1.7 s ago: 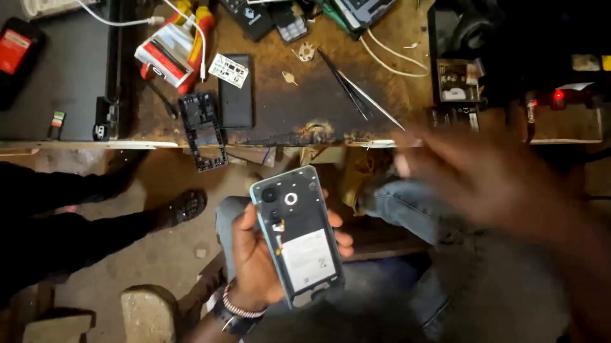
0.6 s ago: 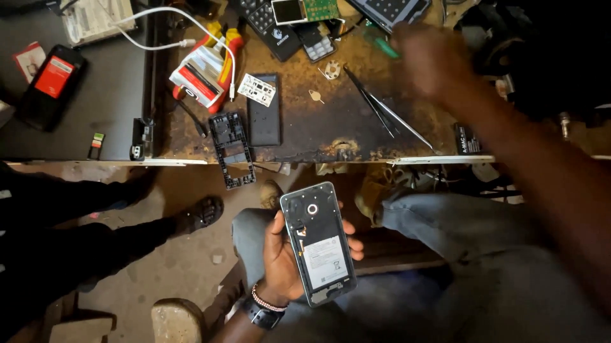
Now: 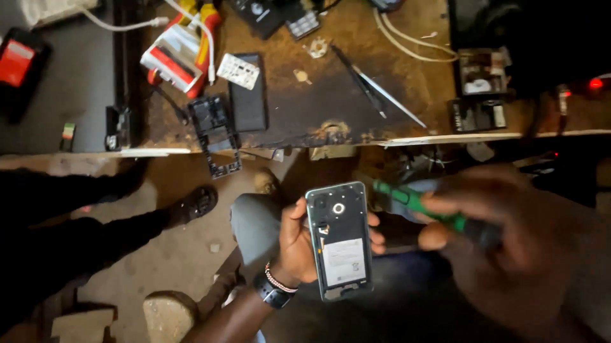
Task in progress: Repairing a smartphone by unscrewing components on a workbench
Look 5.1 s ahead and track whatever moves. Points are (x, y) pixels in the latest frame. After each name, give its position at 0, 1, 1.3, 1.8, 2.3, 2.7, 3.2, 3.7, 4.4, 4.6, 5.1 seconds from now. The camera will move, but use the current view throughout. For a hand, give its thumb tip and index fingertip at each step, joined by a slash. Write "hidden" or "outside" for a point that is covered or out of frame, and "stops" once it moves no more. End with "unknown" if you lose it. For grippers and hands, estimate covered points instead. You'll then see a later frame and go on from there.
smartphone with back cover removed: (340, 241) (341, 244) (339, 246) (338, 245) (339, 239) (322, 173) (319, 178) (320, 176) (313, 167) stops
green screwdriver: (434, 209) (330, 219) (349, 219) (345, 212) (299, 211) (293, 86) (294, 91) (338, 54) (354, 59) (346, 75) (336, 75)
left hand: (301, 203)/(371, 215) (300, 198)/(351, 174) (301, 197)/(352, 180) (303, 194)/(349, 176) (300, 179)/(357, 183) (275, 114)/(337, 110) (271, 120)/(321, 132) (272, 121)/(323, 105) (261, 117)/(309, 93) (260, 118)/(316, 96) (259, 117)/(315, 97)
right hand: (427, 226)/(432, 194) (369, 233)/(357, 215) (358, 227)/(361, 218) (350, 221)/(364, 200) (335, 207)/(309, 183) (282, 97)/(302, 77) (283, 117)/(297, 92) (341, 74)/(350, 49) (355, 76)/(365, 55) (343, 95)/(347, 75) (339, 95)/(342, 74)

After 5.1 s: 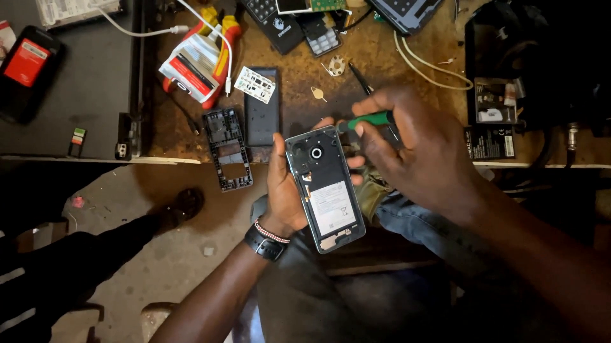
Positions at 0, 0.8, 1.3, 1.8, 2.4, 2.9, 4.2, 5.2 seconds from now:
green screwdriver: (372, 120) (362, 125) (359, 112) (364, 112) (369, 108) (366, 108) (349, 127) (341, 136)
left hand: (276, 138)/(332, 121) (276, 136)/(330, 123) (276, 139)/(328, 123) (278, 140)/(338, 140) (278, 140)/(337, 127) (276, 137)/(334, 124) (275, 133)/(328, 116) (280, 134)/(336, 139)
right hand: (364, 128)/(366, 106) (346, 123)/(354, 123) (355, 125)/(353, 109) (340, 112)/(357, 105) (352, 105)/(359, 103) (349, 121)/(360, 95) (345, 146)/(347, 120) (323, 131)/(338, 133)

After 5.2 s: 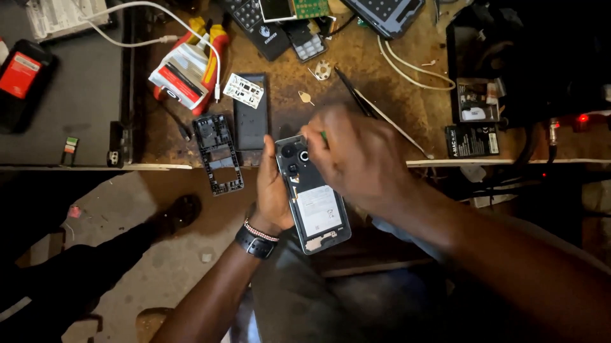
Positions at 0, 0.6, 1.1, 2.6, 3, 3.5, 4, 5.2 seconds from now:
green screwdriver: (324, 136) (328, 122) (314, 133) (351, 116) (335, 121) (350, 127) (342, 131) (334, 130)
left hand: (268, 137)/(322, 140) (269, 139)/(311, 132) (269, 139)/(322, 147) (272, 145)/(338, 142) (265, 140)/(316, 120) (263, 138)/(323, 124) (265, 138)/(321, 123) (272, 139)/(323, 152)
right hand: (307, 133)/(321, 134) (310, 123)/(321, 116) (298, 138)/(310, 128) (354, 133)/(355, 100) (338, 134)/(335, 117) (342, 142)/(346, 120) (339, 144)/(338, 121) (334, 145)/(328, 129)

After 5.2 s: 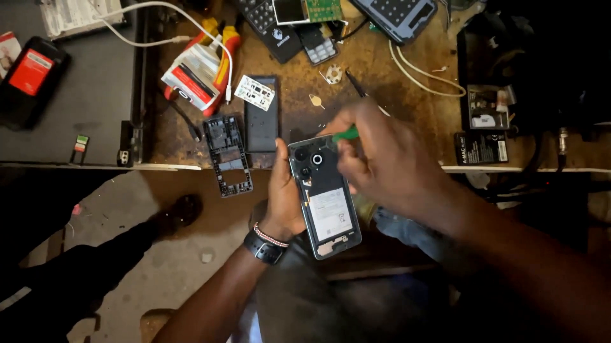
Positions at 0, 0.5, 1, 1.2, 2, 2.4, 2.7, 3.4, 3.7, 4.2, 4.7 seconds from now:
green screwdriver: (347, 134) (352, 129) (350, 123) (348, 128) (372, 101) (358, 120) (379, 122) (369, 128) (368, 129) (367, 124) (389, 113)
left hand: (282, 142)/(333, 155) (280, 142)/(333, 141) (278, 142)/(336, 155) (278, 139)/(335, 136) (277, 142)/(334, 126) (274, 139)/(329, 119) (276, 140)/(335, 126) (276, 142)/(333, 130) stops
right hand: (347, 150)/(341, 133) (339, 131)/(352, 126) (335, 131)/(348, 112) (337, 141)/(343, 124) (372, 111)/(373, 93) (357, 134)/(356, 117) (375, 132)/(379, 110) (364, 130)/(366, 124) (352, 133)/(366, 127) (362, 132)/(362, 120) (368, 118)/(385, 106)

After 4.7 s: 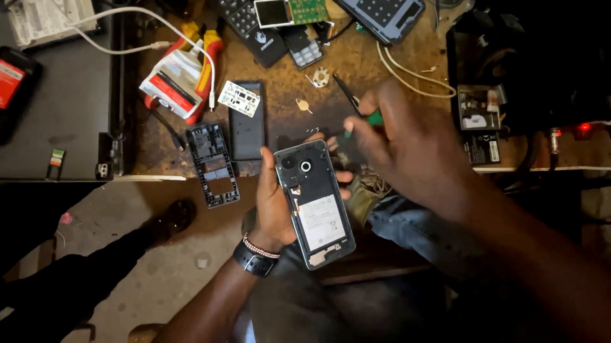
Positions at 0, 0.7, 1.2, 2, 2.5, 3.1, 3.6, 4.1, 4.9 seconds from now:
green screwdriver: (373, 119) (355, 132) (370, 111) (360, 148) (361, 146) (356, 160) (368, 141) (360, 143) (368, 117)
left hand: (264, 151)/(323, 137) (261, 149)/(321, 136) (260, 149)/(318, 133) (256, 146)/(325, 135) (256, 147)/(327, 138) (258, 149)/(321, 140) (258, 149)/(339, 153) (257, 148)/(337, 152) (257, 149)/(318, 133)
right hand: (352, 124)/(370, 112) (357, 148)/(355, 118) (365, 121)/(374, 100) (361, 151)/(358, 140) (362, 158)/(360, 138) (347, 169)/(346, 157) (350, 146)/(364, 133) (346, 155)/(352, 134) (364, 126)/(373, 111)

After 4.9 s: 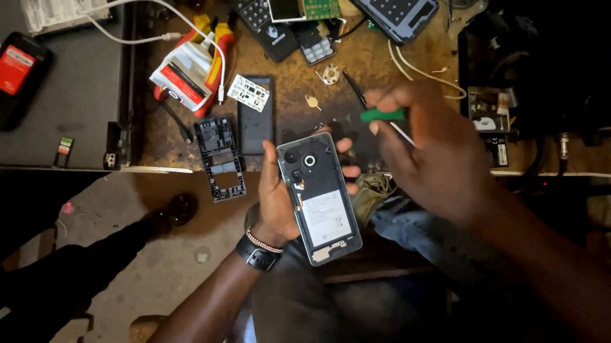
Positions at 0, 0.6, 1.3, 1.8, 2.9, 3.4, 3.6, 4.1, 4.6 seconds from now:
green screwdriver: (384, 114) (386, 122) (357, 163) (345, 172) (352, 161) (354, 157) (380, 109) (370, 131) (328, 179)
left hand: (267, 144)/(329, 130) (261, 132)/(344, 134) (271, 140)/(338, 135) (274, 140)/(336, 148) (271, 143)/(335, 147) (271, 142)/(335, 152) (267, 145)/(328, 129) (265, 137)/(322, 118) (269, 138)/(328, 129)
right hand: (378, 124)/(389, 109) (377, 128)/(395, 113) (348, 181)/(353, 152) (344, 183)/(340, 168) (343, 170)/(350, 161) (360, 184)/(351, 145) (379, 119)/(385, 102) (366, 140)/(372, 122) (332, 194)/(329, 172)

